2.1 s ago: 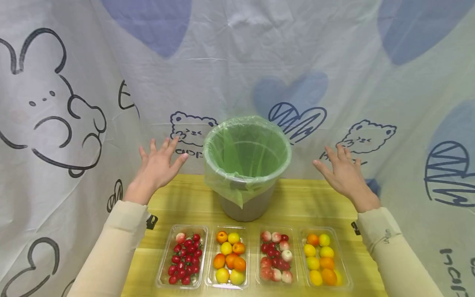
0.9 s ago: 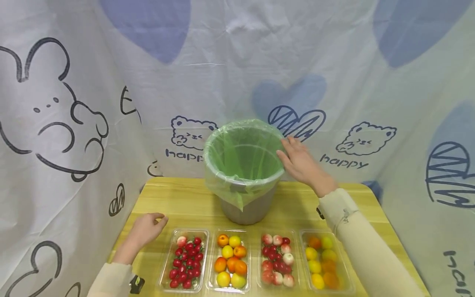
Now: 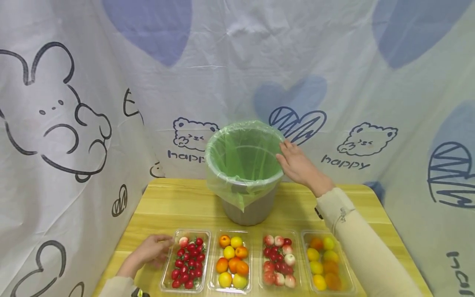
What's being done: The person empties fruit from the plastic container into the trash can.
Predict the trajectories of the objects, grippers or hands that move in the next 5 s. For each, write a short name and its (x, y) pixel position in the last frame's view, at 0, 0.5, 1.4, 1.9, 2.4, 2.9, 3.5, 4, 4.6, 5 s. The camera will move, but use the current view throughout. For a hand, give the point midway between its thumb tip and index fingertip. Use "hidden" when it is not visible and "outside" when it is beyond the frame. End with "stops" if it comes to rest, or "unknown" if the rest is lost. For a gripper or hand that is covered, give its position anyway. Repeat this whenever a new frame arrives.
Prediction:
clear plastic container: (186, 261) (187, 260) (185, 261) (185, 249) (182, 224) (177, 204) (179, 182) (189, 164) (206, 143) (215, 135)
bunch of small red fruit: (189, 262) (188, 262) (186, 263) (187, 250) (184, 226) (180, 205) (181, 183) (190, 168) (206, 146) (216, 139)
left hand: (175, 234) (177, 236) (178, 238) (174, 231) (170, 207) (165, 188) (166, 169) (174, 153) (188, 134) (196, 128)

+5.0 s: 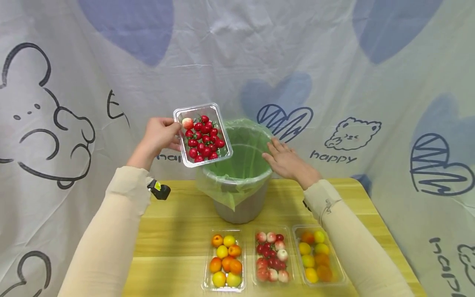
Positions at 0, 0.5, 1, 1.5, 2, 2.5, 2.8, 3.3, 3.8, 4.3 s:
clear plastic container: (203, 135) (209, 132) (213, 131) (214, 130) (217, 130) (217, 128) (218, 126) (218, 125) (218, 124) (220, 122)
bunch of small red fruit: (203, 139) (210, 136) (213, 135) (214, 133) (217, 131) (217, 130) (218, 128) (218, 130) (221, 142) (221, 136)
left hand: (184, 128) (191, 123) (192, 118) (195, 115) (198, 114) (197, 113) (197, 113) (198, 111) stops

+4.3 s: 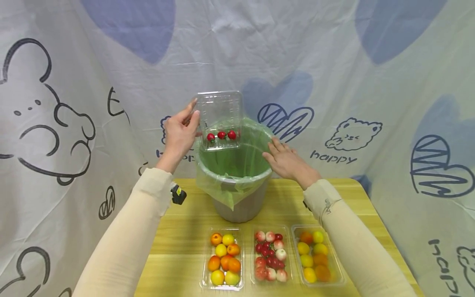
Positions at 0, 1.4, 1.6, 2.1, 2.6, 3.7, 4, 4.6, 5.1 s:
clear plastic container: (220, 120) (221, 119) (222, 119) (216, 119) (208, 121) (178, 145) (166, 154) (160, 190) (164, 210)
bunch of small red fruit: (221, 135) (211, 139) (211, 146) hidden hidden hidden hidden hidden hidden
left hand: (199, 107) (200, 107) (199, 107) (194, 106) (185, 110) (159, 131) (149, 141) (143, 174) (150, 191)

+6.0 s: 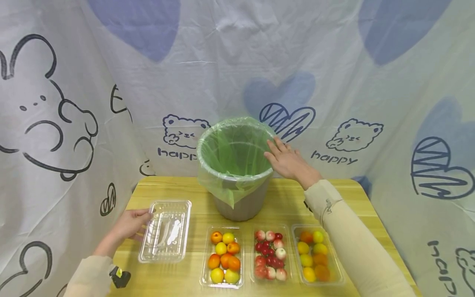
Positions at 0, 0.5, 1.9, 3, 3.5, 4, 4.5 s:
clear plastic container: (166, 231) (169, 240) (170, 251) stops
left hand: (155, 209) (158, 217) (161, 228) (190, 222) (203, 228) (206, 233) (207, 237)

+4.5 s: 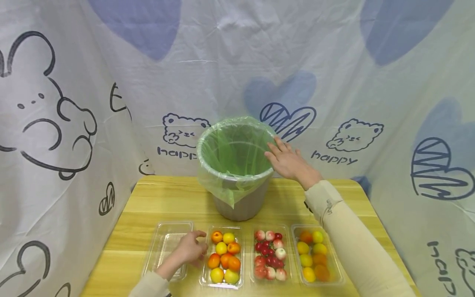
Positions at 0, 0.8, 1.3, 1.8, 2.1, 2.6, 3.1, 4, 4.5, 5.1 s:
clear plastic container: (223, 257) (225, 257) (227, 253) (228, 249) (228, 245) (227, 241) (228, 238) (228, 210) (226, 184) (229, 159)
bunch of orange and yellow fruit: (224, 257) (226, 258) (228, 254) (230, 249) (229, 245) (229, 242) (230, 238) (230, 211) (229, 188) (230, 163)
left hand: (206, 236) (210, 243) (212, 239) (212, 232) (211, 228) (210, 224) (210, 219) (207, 196) (205, 176) (206, 157)

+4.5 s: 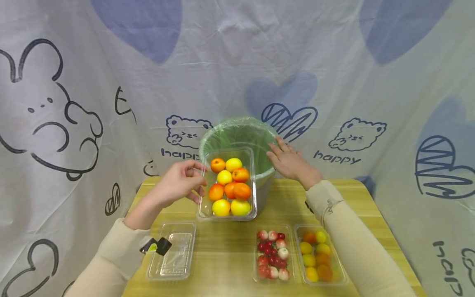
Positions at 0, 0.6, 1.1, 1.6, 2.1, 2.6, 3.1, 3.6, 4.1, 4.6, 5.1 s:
clear plastic container: (228, 184) (230, 159) (228, 143) (228, 135) (226, 130) (225, 128) stops
bunch of orange and yellow fruit: (230, 187) (231, 163) (228, 146) (229, 138) (228, 132) (225, 129) (226, 127) (227, 128) (227, 128) (229, 145) (228, 149)
left hand: (207, 176) (208, 157) (207, 140) (209, 132) (207, 128) (206, 126) (206, 124) stops

